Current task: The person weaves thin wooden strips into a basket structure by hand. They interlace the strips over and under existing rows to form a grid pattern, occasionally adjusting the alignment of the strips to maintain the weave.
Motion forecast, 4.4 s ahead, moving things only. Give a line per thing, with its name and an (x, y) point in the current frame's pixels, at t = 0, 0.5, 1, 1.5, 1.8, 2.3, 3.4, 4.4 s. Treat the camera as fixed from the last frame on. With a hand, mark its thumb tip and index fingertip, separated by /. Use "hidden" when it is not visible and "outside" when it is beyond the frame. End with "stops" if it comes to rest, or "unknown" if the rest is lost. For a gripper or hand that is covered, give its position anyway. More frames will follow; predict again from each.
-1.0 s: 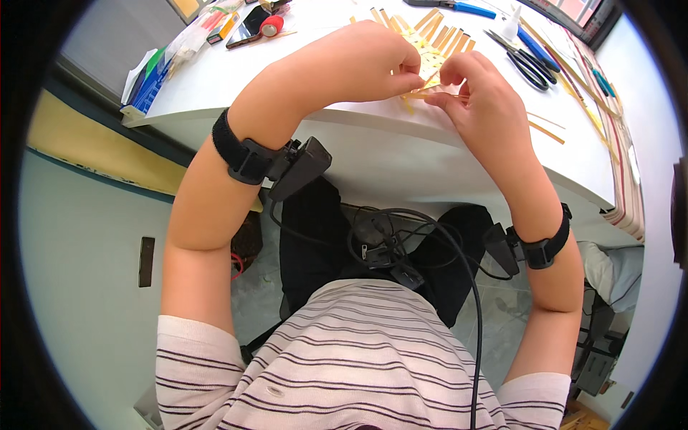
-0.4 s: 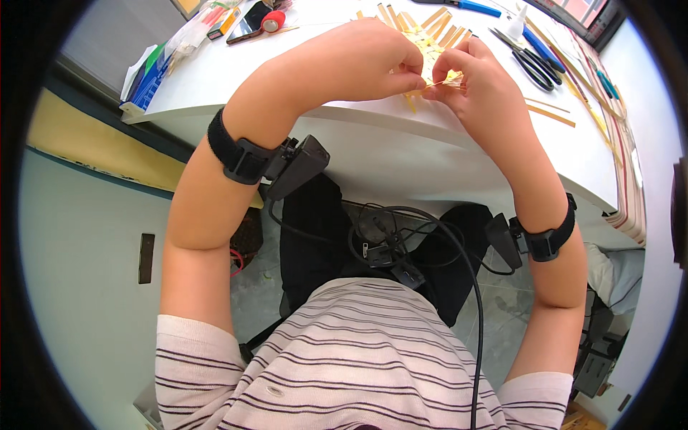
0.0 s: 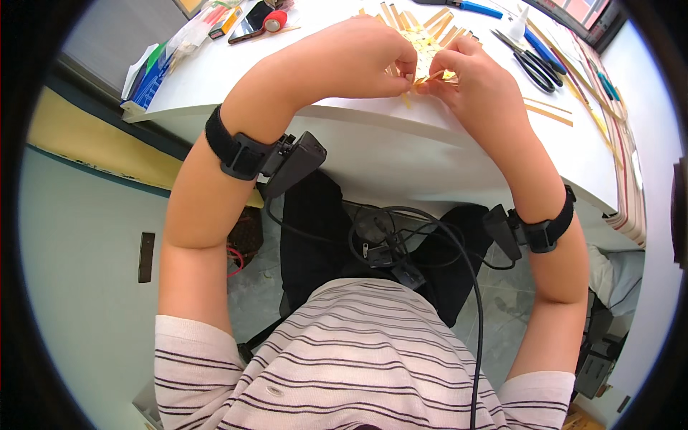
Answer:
woven wooden strip basket: (428, 52) (415, 50) (415, 45) (410, 41) (407, 39) (407, 36) (422, 39) (423, 40)
left hand: (401, 85)/(397, 81) (372, 69)/(351, 26) (394, 85)/(385, 68) (392, 83)/(387, 76) (393, 83)/(387, 74) (393, 83)/(391, 78) (418, 88)/(394, 73) (416, 84)/(395, 76)
right hand: (429, 82)/(438, 77) (424, 89)/(436, 84) (418, 87)/(419, 75) (422, 84)/(413, 73) (420, 85)/(412, 75) (413, 81)/(406, 75) (415, 72)/(419, 75) (433, 87)/(422, 75)

